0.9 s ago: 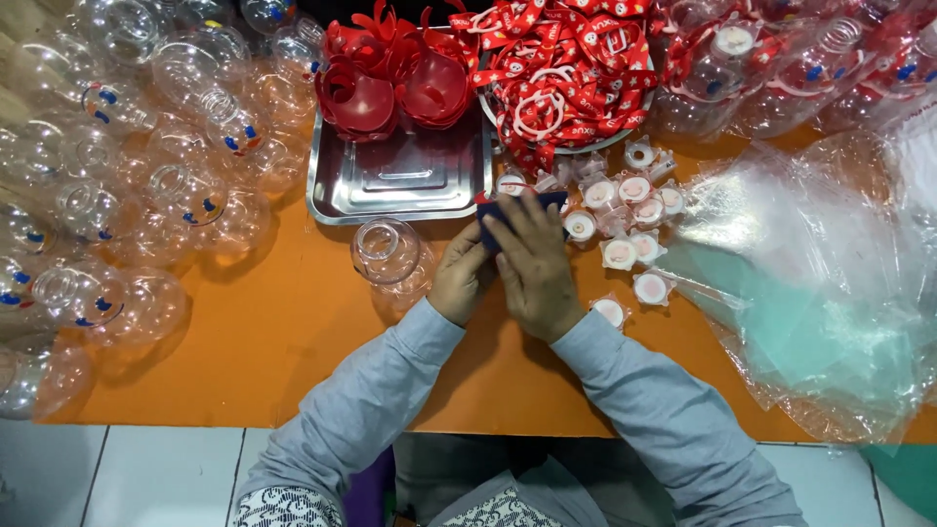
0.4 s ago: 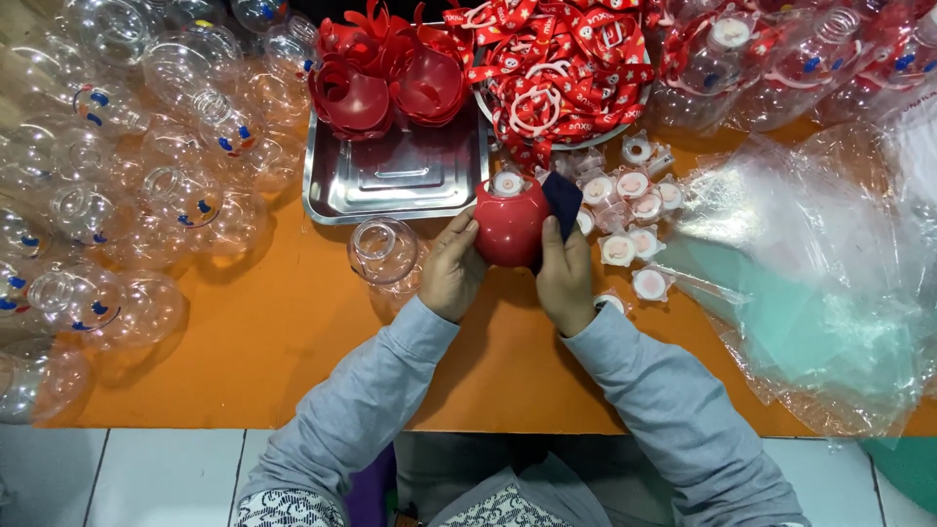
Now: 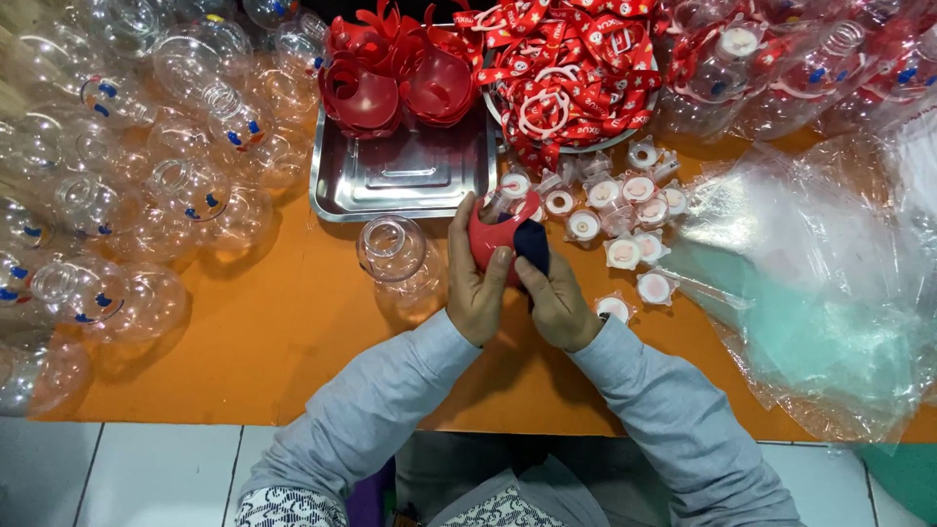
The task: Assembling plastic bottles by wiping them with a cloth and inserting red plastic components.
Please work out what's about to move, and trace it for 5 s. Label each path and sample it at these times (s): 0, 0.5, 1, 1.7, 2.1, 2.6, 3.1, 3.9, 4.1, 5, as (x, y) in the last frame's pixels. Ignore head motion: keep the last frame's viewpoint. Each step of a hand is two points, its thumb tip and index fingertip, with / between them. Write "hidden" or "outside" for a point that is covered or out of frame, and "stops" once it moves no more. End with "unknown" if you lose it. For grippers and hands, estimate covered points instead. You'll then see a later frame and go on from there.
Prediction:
red plastic shell: (498, 234) (502, 248) (510, 250) (512, 247) (502, 237) (507, 240) (561, 230) (478, 299) (480, 300) (471, 280)
dark blue cloth: (531, 246) (517, 255) (515, 264) (546, 227) (529, 268) (540, 276) stops
clear plastic bottle: (400, 262) (400, 262) (400, 262) (400, 262) (400, 262) (400, 262) (400, 262) (428, 277) (430, 280) (461, 268)
left hand: (504, 246)/(469, 194) (484, 233)/(510, 216) (492, 236)/(519, 236) (488, 234)/(512, 216) (533, 263)/(474, 197) (510, 255)/(467, 202) (432, 265)/(324, 254) (468, 307)/(423, 253) (469, 310)/(437, 265) (459, 324)/(417, 238)
right hand: (518, 251)/(487, 242) (510, 264)/(493, 255) (507, 274)/(504, 251) (549, 234)/(555, 215) (526, 285)/(534, 242) (533, 252)/(505, 233) (605, 204)/(597, 201) (484, 261)/(494, 290) (484, 262)/(497, 290) (449, 326)/(483, 217)

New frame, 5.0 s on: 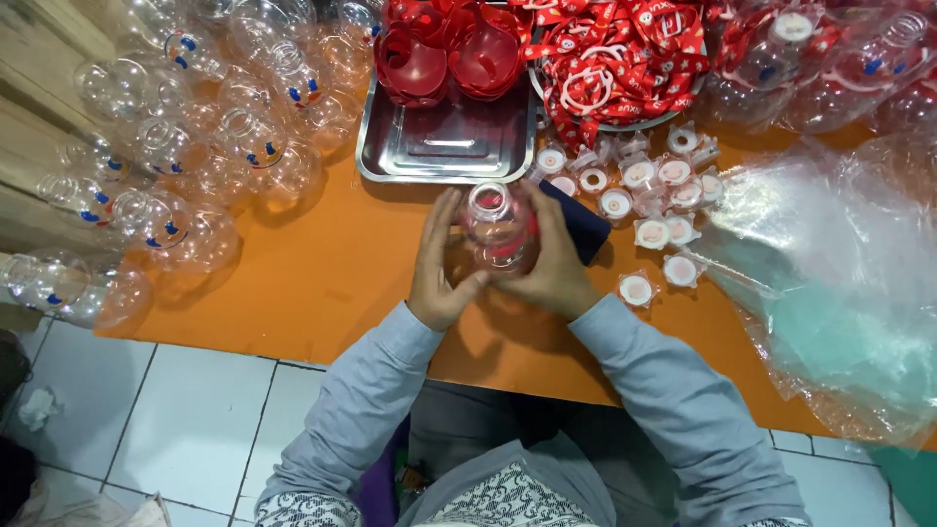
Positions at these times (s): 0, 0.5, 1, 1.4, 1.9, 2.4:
red plastic shell: (505, 239) (497, 227) stops
left hand: (490, 277)/(458, 194) (514, 263)/(493, 191) (511, 264)/(481, 187) (514, 266)/(478, 182) (519, 270)/(478, 181) (503, 255)/(471, 176)
right hand: (480, 282)/(521, 181) (485, 260)/(510, 178) (486, 257)/(504, 187) (490, 261)/(510, 187) (559, 197)/(572, 168) (681, 160)/(699, 157)

